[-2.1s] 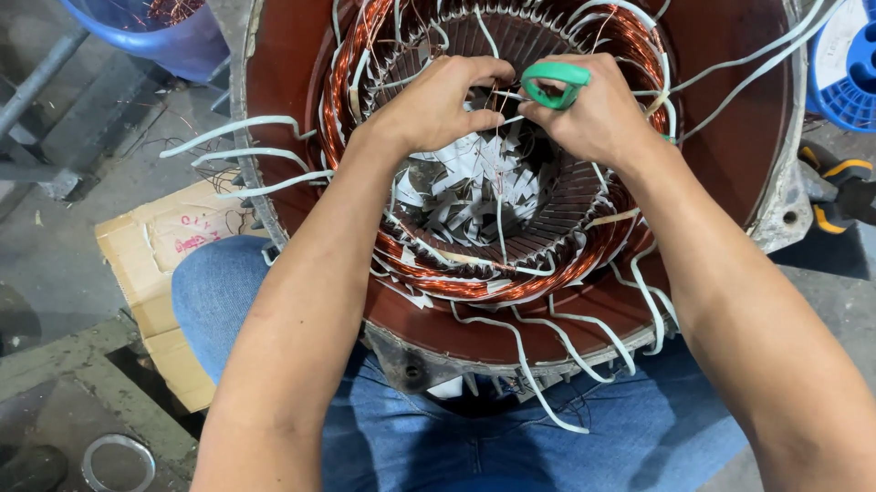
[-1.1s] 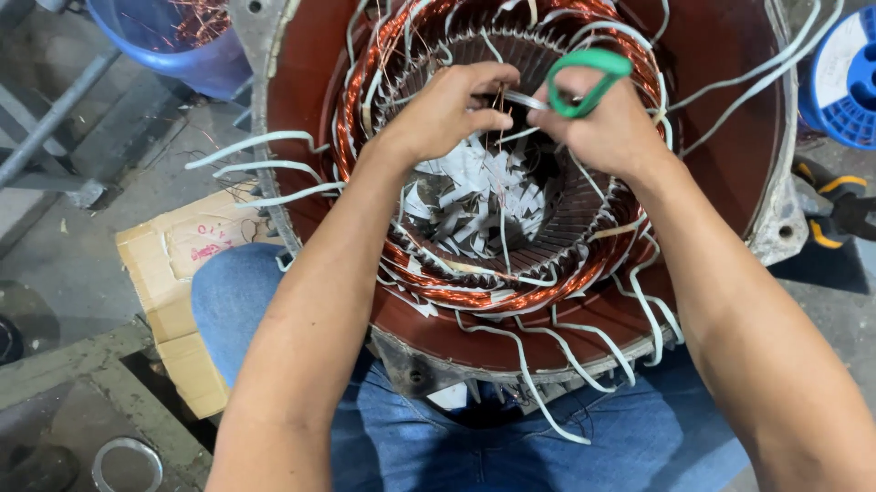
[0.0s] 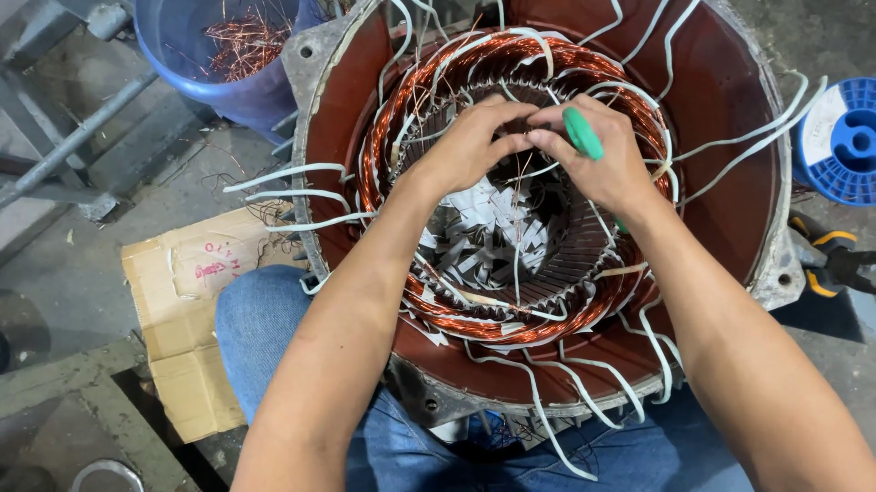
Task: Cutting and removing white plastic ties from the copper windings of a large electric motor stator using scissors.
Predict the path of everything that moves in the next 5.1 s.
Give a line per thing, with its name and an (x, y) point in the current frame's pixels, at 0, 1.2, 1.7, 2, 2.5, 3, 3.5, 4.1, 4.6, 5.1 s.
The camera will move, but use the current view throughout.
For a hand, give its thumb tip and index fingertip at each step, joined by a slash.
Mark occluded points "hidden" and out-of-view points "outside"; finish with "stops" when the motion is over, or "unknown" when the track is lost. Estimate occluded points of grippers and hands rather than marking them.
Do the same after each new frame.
green-handled scissors: (583, 141) (568, 129) (564, 138) (595, 123) (582, 102) (581, 110) (575, 111) (663, 87) (560, 147) (559, 143)
thin copper lead wire: (524, 148) (526, 131) (525, 140) (525, 140) (517, 149) (521, 161) (523, 166) (521, 162) (518, 149) (522, 147)
left hand: (524, 143)/(535, 112) (495, 79)/(518, 74) (499, 88)/(522, 75) (508, 86)/(527, 94) (498, 68)/(516, 91) (501, 77)/(517, 105) (503, 77)/(520, 107) (494, 72)/(517, 90) (504, 72)/(534, 88) (501, 74)/(539, 92)
right hand: (532, 138)/(532, 124) (531, 110)/(531, 110) (524, 123)/(531, 124) (566, 87)/(579, 74) (529, 93)/(539, 96) (538, 113)/(537, 112) (529, 111)/(533, 111) (587, 59)/(585, 59) (533, 115)/(536, 118) (533, 118)/(534, 117)

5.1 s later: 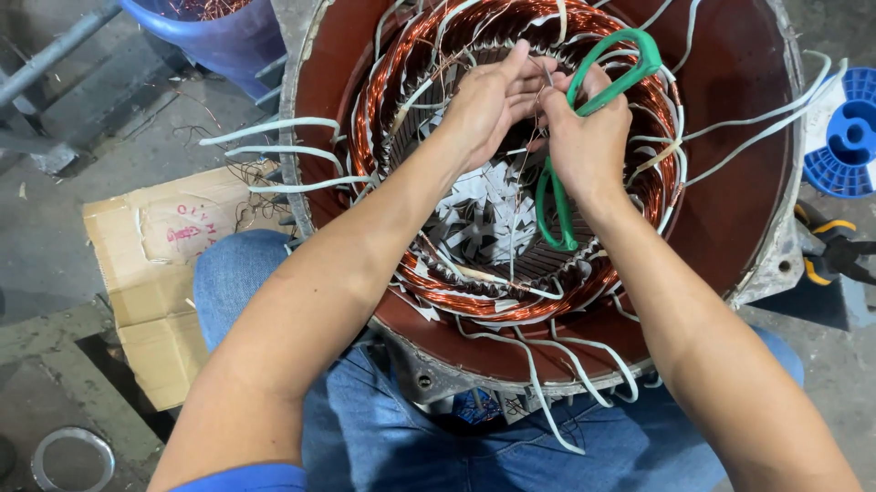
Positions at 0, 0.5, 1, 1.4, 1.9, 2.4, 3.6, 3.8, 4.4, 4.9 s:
green-handled scissors: (575, 123) (576, 125) (618, 107) (624, 106) (647, 111) (615, 113) (598, 107) (620, 98) (605, 102) (604, 90)
thin copper lead wire: (534, 126) (534, 128) (555, 126) (559, 131) (549, 123) (550, 124) (543, 124) stops
left hand: (519, 45)/(556, 68) (528, 54)/(560, 66) (551, 84)/(567, 70) (562, 93)/(574, 71) (552, 125)/(561, 75) (542, 82)/(553, 59) (543, 119)/(556, 64) (546, 122)/(564, 67) (544, 127)/(552, 69) (542, 110)/(546, 53)
right hand: (549, 95)/(551, 94) (542, 86)/(541, 94) (580, 86)/(577, 82) (576, 100)/(574, 93) (596, 102)/(597, 83) (571, 106)/(570, 98) (578, 113)/(578, 105) (591, 99)/(589, 94) (575, 111)/(579, 99) (564, 108)/(575, 104)

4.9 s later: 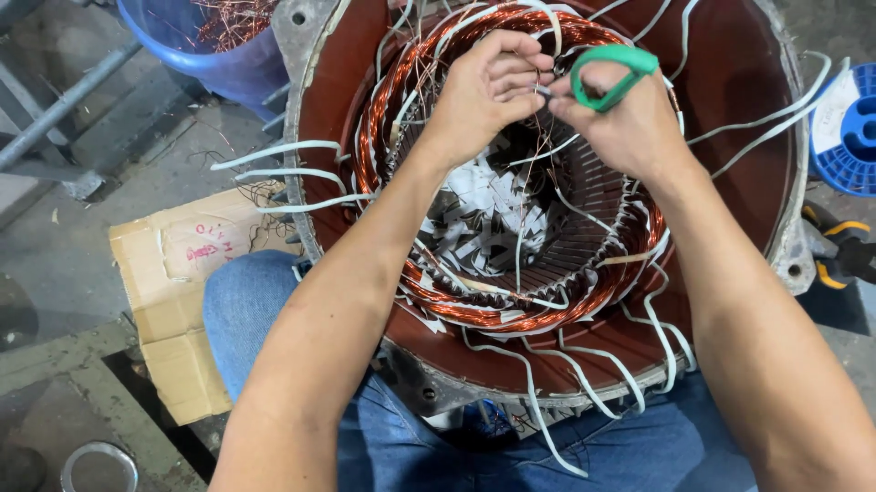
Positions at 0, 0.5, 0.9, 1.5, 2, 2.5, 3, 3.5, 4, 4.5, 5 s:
green-handled scissors: (600, 87) (597, 110) (594, 108) (590, 116) (575, 121) (584, 120) (591, 114) (626, 97) (641, 83) (656, 81) (606, 90)
thin copper lead wire: (538, 126) (549, 126) (548, 127) (546, 132) (539, 134) (540, 130) (541, 128) (538, 150) stops
left hand: (537, 110)/(538, 52) (532, 80)/(526, 18) (531, 78)/(522, 21) (511, 53)/(527, 27) (521, 61)/(529, 30) (516, 54)/(533, 35) (528, 67)/(538, 40) (515, 52)/(540, 37) (555, 100)/(567, 80) (564, 51)/(559, 82) (555, 48)/(561, 67)
right hand: (560, 107)/(571, 103) (547, 101)/(547, 89) (547, 96)/(548, 88) (552, 88)/(555, 85) (538, 88)/(543, 84) (544, 101)/(547, 97) (544, 92)/(549, 92) (591, 61)/(601, 56) (599, 62)/(602, 54) (615, 73)/(616, 67) (586, 72)/(587, 61)

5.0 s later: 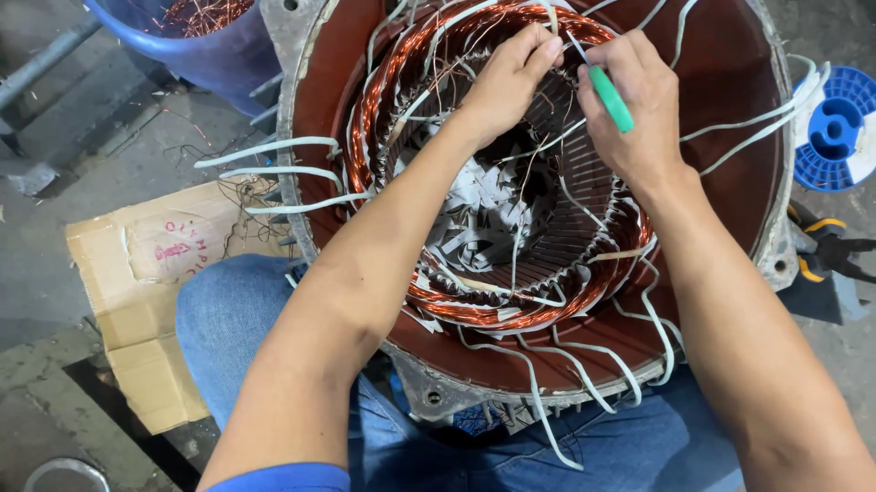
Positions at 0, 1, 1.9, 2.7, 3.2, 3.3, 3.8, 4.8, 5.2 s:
green-handled scissors: (605, 90) (574, 126) (649, 71) (580, 103) (576, 116) (578, 99) (675, 84) (656, 72) (613, 65)
left hand: (553, 46)/(558, 65) (532, 52)/(556, 44) (558, 67)/(561, 73) (547, 64)/(553, 75) (543, 69)/(541, 74) (544, 73)/(547, 81) (551, 87)/(572, 82) (535, 32)/(554, 43) (540, 16)/(559, 53)
right hand: (585, 72)/(588, 60) (563, 114)/(567, 99) (609, 55)/(617, 43) (581, 93)/(577, 72) (576, 100)/(580, 98) (582, 100)/(579, 88) (631, 64)/(642, 60) (617, 24)/(620, 16) (568, 59)/(569, 45)

